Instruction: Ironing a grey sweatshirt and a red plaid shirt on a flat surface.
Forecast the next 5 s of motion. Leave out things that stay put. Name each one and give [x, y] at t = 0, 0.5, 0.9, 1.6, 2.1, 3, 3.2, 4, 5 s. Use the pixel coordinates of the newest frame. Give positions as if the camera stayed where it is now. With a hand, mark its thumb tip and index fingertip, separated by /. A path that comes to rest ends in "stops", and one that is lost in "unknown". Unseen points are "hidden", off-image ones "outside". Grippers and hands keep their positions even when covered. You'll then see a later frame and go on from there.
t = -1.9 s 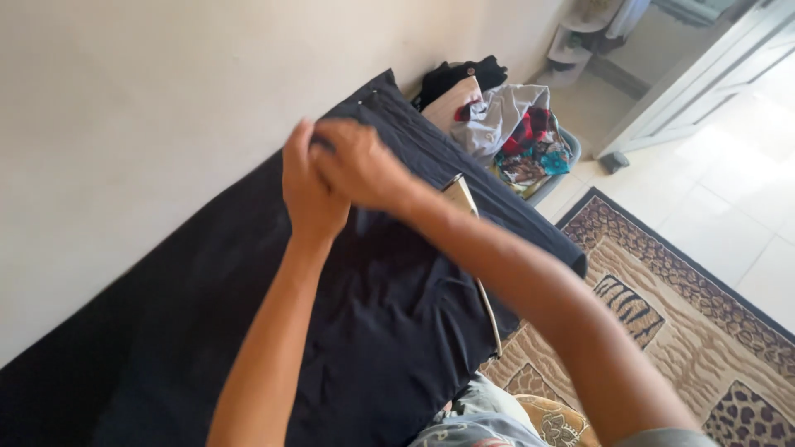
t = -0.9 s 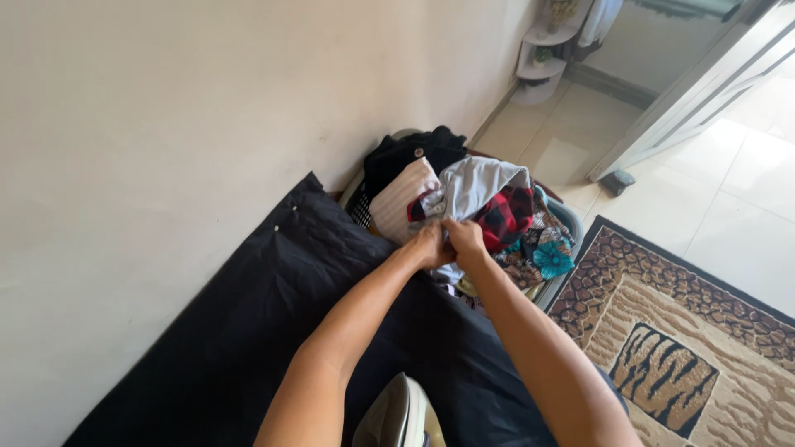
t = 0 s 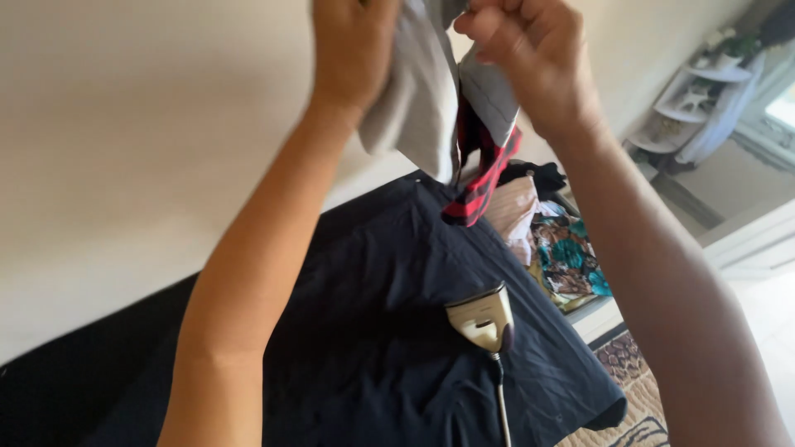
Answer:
grey sweatshirt with red plaid hem: [441, 106] [220, 310] [307, 370] [301, 376] [226, 331] [287, 368] [287, 368] [296, 390] [325, 419]
left hand: [417, 58]/[416, 45] outside [176, 378]/[164, 365] outside outside [178, 378]/[130, 359] outside outside [334, 240]/[332, 237]
right hand: [477, 29]/[473, 5] [384, 266]/[384, 267] [370, 263]/[372, 244] [373, 285]/[376, 283] unknown

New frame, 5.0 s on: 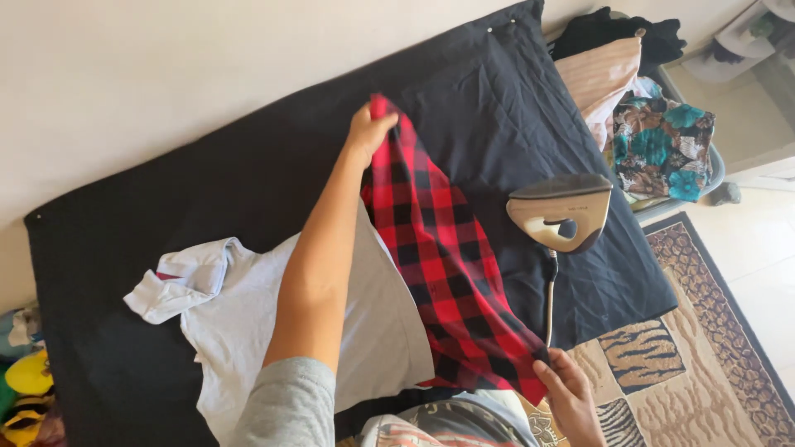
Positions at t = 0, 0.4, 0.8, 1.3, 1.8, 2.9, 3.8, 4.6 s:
grey sweatshirt with red plaid hem: [354, 317] [376, 262] [338, 252] [369, 278] [367, 284] [371, 286] [360, 290] [348, 306]
cream and purple clothes iron: [560, 215] [560, 215] [560, 215] [560, 215] [560, 215] [560, 215] [560, 215] [551, 187]
left hand: [393, 119]/[390, 115] [427, 65]/[409, 45] [231, 253]/[211, 244] [283, 270]/[252, 253] [295, 274]/[255, 253] [334, 385]/[290, 359] [199, 211]/[190, 205] [291, 362]/[255, 345]
right hand: [542, 365]/[536, 352] [546, 326]/[546, 316] [454, 343]/[484, 311] [485, 376]/[490, 326] [378, 240]/[378, 214] [427, 357]/[416, 292] [386, 241]/[389, 206] [570, 199]/[577, 195]

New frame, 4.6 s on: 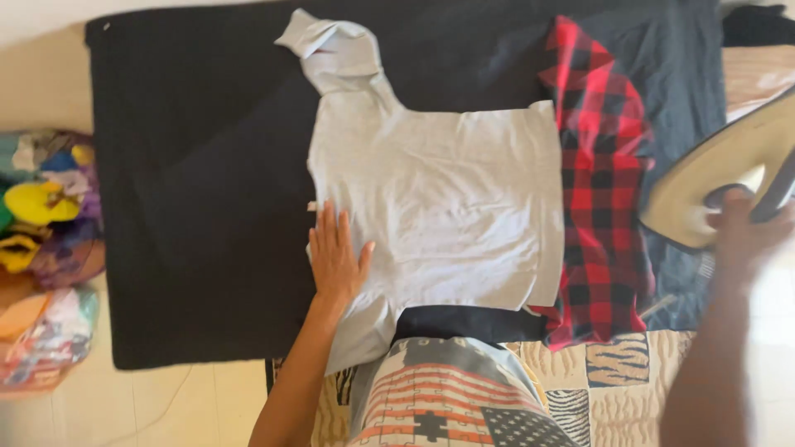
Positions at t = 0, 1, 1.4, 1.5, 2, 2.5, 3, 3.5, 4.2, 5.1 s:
cream and purple clothes iron: [733, 180] [429, 221] [427, 206] [423, 219] [403, 186] [370, 171] [362, 161] [366, 192] [368, 184] [365, 210]
left hand: [372, 241]/[345, 210] [385, 254]/[359, 219] [384, 253]/[360, 218] [384, 252]/[360, 218] [384, 253]/[358, 219] [382, 253]/[355, 219] [376, 255]/[345, 223] [364, 265]/[323, 238] [359, 266]/[315, 244] [348, 289]/[327, 291]
right hand: [735, 201]/[738, 200] [429, 209]/[451, 209] [421, 198]/[446, 196] [419, 205]/[443, 203] [397, 183]/[423, 179] [368, 164]/[392, 159] [360, 158]/[385, 151] [365, 190]/[388, 179] [368, 182]/[391, 169] [371, 220]/[386, 203]

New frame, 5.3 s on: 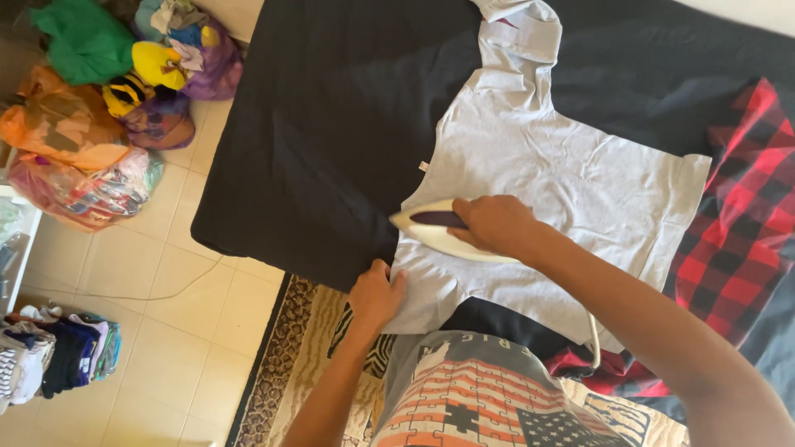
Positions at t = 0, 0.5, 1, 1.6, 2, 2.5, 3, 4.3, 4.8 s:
cream and purple clothes iron: [457, 228] [458, 214] [460, 236] [469, 240] [527, 290] [534, 320] [577, 251] [565, 264] [608, 221]
left hand: [404, 274]/[388, 279] [401, 278]/[390, 282] [401, 276]/[393, 277] [398, 261]/[387, 260] [408, 245]/[401, 243] [413, 245]/[401, 233] [461, 241]/[450, 202] [538, 160]/[560, 129] [540, 160]/[558, 129]
right hand: [457, 227]/[471, 213] [458, 217]/[474, 205] [459, 247]/[472, 232] [471, 252]/[492, 241] [529, 301]/[549, 293] [540, 315]/[561, 310] [576, 244]/[596, 253] [557, 266]/[574, 260] [619, 217]/[635, 222]

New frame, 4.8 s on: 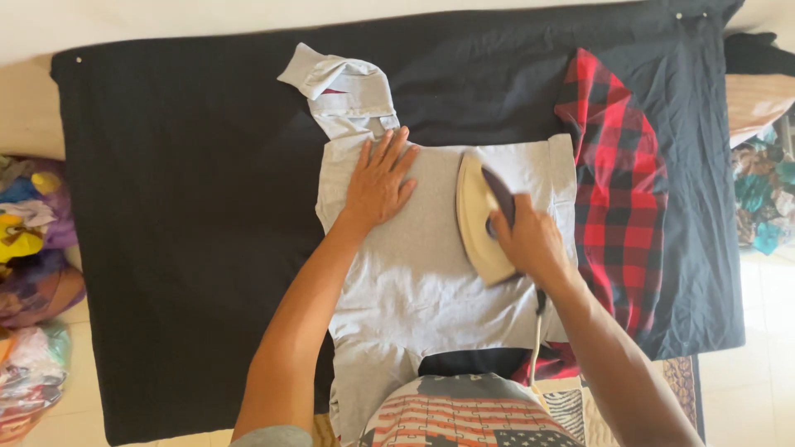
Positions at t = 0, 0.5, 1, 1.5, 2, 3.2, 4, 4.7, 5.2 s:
cream and purple clothes iron: [491, 219] [495, 191] [474, 241] [450, 201] [448, 196] [381, 195] [388, 215] [461, 270] [461, 270]
left hand: [413, 183]/[416, 149] [412, 182]/[414, 147] [394, 154]/[400, 127] [391, 144]/[399, 115] [347, 122]/[336, 117] [306, 150]/[298, 150] [311, 198]/[312, 199] [420, 170]/[434, 145] [419, 172]/[426, 137]
right hand: [496, 213]/[515, 209] [498, 183]/[519, 185] [470, 238]/[488, 232] [449, 197]/[468, 192] [444, 200]/[466, 195] [374, 197]/[394, 189] [381, 212]/[401, 204] [560, 149]/[568, 133] [572, 145]/[588, 142]

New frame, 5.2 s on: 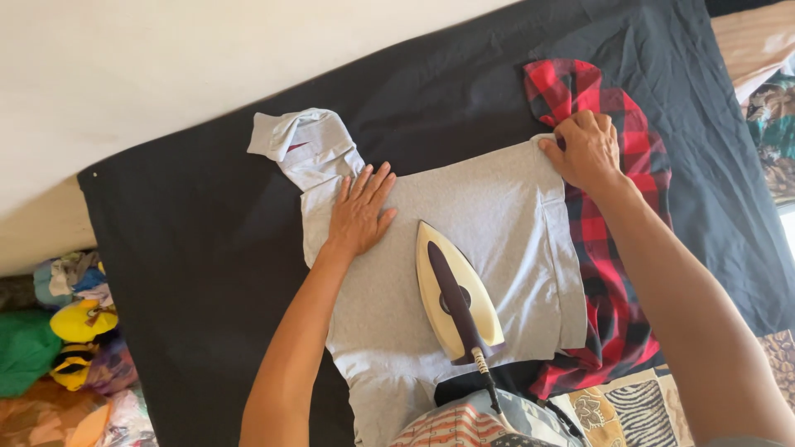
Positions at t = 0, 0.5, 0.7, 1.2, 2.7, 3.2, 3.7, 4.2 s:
grey sweatshirt with red plaid hem: [478, 255] [492, 258] [495, 264] [489, 265] [471, 259] [465, 265] stops
cream and purple clothes iron: [457, 296] [451, 291] [454, 289] [506, 203] [470, 223] [413, 236] [446, 230] [468, 230]
left hand: [393, 211]/[392, 177] [472, 153]/[470, 139] [525, 148]/[519, 142] [545, 135]/[546, 132] [355, 185]/[353, 179] [351, 180]/[353, 179] [353, 177]/[356, 175] [367, 170]/[366, 164]
right hand: [542, 146]/[559, 138] [449, 304]/[468, 291] [455, 287]/[475, 256] [517, 186]/[535, 161] [469, 215]/[469, 183] [403, 231]/[397, 203] [438, 221]/[441, 192] [460, 226]/[467, 197]

